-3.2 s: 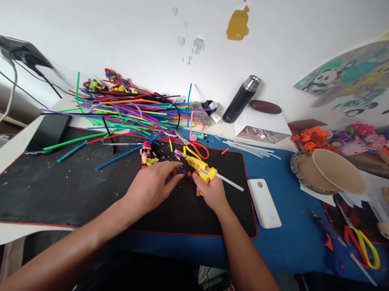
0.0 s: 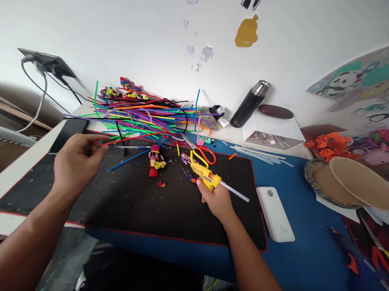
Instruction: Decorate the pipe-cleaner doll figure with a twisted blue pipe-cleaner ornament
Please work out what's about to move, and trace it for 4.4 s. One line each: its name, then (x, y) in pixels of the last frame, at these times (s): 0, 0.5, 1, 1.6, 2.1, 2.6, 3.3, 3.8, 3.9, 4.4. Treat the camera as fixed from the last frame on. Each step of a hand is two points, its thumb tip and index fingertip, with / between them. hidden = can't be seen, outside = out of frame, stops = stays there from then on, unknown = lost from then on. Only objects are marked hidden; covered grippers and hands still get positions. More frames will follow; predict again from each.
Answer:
yellow hot glue gun: (207, 176) (207, 175) (205, 178) (211, 173) (220, 168) (227, 167) (223, 167) (209, 166) stops
small red and orange pipe-cleaner coil: (193, 180) (193, 180) (193, 181) (169, 192) stops
left hand: (109, 146)/(108, 139) (181, 186)/(183, 179) (195, 181)/(194, 184) (167, 190)/(165, 194) (165, 190)/(165, 191) (157, 193)/(163, 187) (126, 158)/(134, 157) (139, 127)/(143, 128) (147, 125)/(152, 127) (171, 127)/(174, 131)
right hand: (197, 180)/(198, 186) (197, 180)/(197, 185) (197, 182)/(196, 188) (201, 177)/(199, 181) (211, 169)/(206, 171) (218, 169)/(221, 168) (215, 168)/(220, 170) (212, 173)/(217, 170) (213, 173)/(217, 171) (192, 183)/(189, 187)

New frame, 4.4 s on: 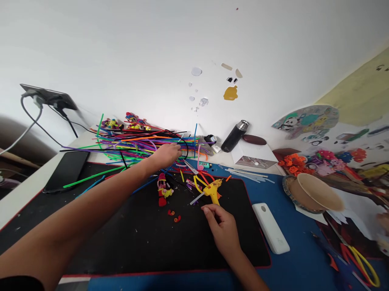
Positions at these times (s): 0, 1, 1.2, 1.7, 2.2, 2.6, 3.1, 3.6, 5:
pink, yellow and red pipe-cleaner doll: (163, 189) (163, 189) (163, 189) (163, 189) (163, 189) (163, 189) (163, 189) (162, 190) (171, 196)
long blue pipe cleaner: hidden hidden (177, 219) (178, 209) (173, 208) (167, 211) (178, 199) (178, 185) (180, 186)
right hand: (205, 207)/(200, 212) (191, 204)/(186, 207) (189, 210)/(182, 210) (182, 211)/(178, 217) (177, 213)/(174, 218) (168, 217)/(165, 224) (179, 204)/(175, 210) (181, 189)/(176, 196) (184, 189)/(180, 191)

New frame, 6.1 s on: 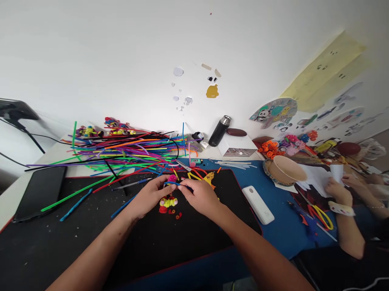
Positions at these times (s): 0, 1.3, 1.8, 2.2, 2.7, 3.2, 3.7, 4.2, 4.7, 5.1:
pink, yellow and red pipe-cleaner doll: (169, 196) (169, 196) (161, 192) (162, 190) (162, 193) (163, 194) (165, 193) (169, 193) stops
long blue pipe cleaner: (176, 184) (175, 184) (173, 183) (174, 186) (174, 186) (174, 180) (178, 185) (183, 189) (174, 209) (169, 224)
left hand: (178, 185)/(177, 183) (179, 186)/(177, 183) (172, 182)/(170, 178) (168, 182)/(166, 177) (169, 183)/(166, 177) (169, 182)/(167, 175) (168, 183)/(166, 176) (160, 180)/(158, 175) (163, 216)/(170, 209) (154, 224)/(163, 226)
right hand: (180, 187)/(178, 188) (179, 187)/(176, 188) (177, 188)/(176, 193) (176, 192)/(174, 197) (176, 191)/(173, 197) (176, 184)/(170, 190) (183, 188)/(178, 196) (186, 194)/(181, 202) (175, 213)/(173, 219) (173, 226)/(168, 229)

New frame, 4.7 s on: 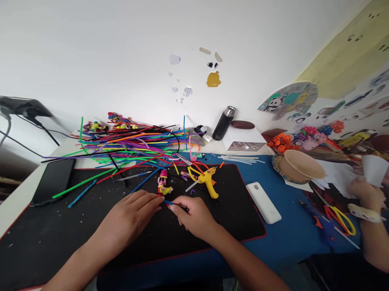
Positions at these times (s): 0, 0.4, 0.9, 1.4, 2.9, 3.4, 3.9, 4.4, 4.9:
yellow hot glue gun: (207, 177) (207, 177) (207, 177) (207, 177) (226, 169) (224, 169) stops
long blue pipe cleaner: (170, 203) (164, 217) (167, 216) (172, 210) (198, 214) (198, 214) (176, 179) (173, 162) (178, 167)
left hand: (156, 209)/(165, 202) (148, 216)/(158, 219) (153, 214)/(161, 217) (154, 212)/(160, 211) (159, 216)/(163, 216) (165, 212)/(169, 215) (173, 178)/(175, 180) (169, 159)/(170, 159) (176, 166)/(177, 166)
right hand: (171, 206)/(169, 213) (167, 219)/(163, 221) (170, 221)/(167, 220) (179, 206)/(175, 205) (225, 175)/(229, 174) (221, 179)/(219, 183) (177, 180)/(175, 181) (179, 166)/(176, 167) (181, 169)/(178, 171)

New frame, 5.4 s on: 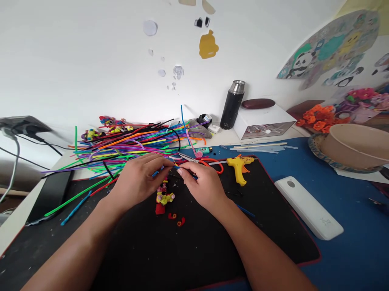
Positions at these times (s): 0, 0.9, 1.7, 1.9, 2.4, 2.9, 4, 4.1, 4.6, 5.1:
left hand: (170, 167)/(173, 168) (173, 166)/(173, 167) (172, 165)/(170, 174) (172, 167)/(170, 174) (172, 167)/(168, 175) (172, 169)/(170, 173) (177, 167)/(171, 175) (178, 166)/(171, 175) (180, 170)/(175, 174) (180, 170)/(175, 175)
right hand: (180, 169)/(176, 170) (181, 169)/(177, 174) (179, 170)/(176, 176) (178, 171)/(176, 177) (177, 173)/(175, 178) (178, 173)/(175, 177) (178, 171)/(175, 168) (179, 171)/(176, 170) stops

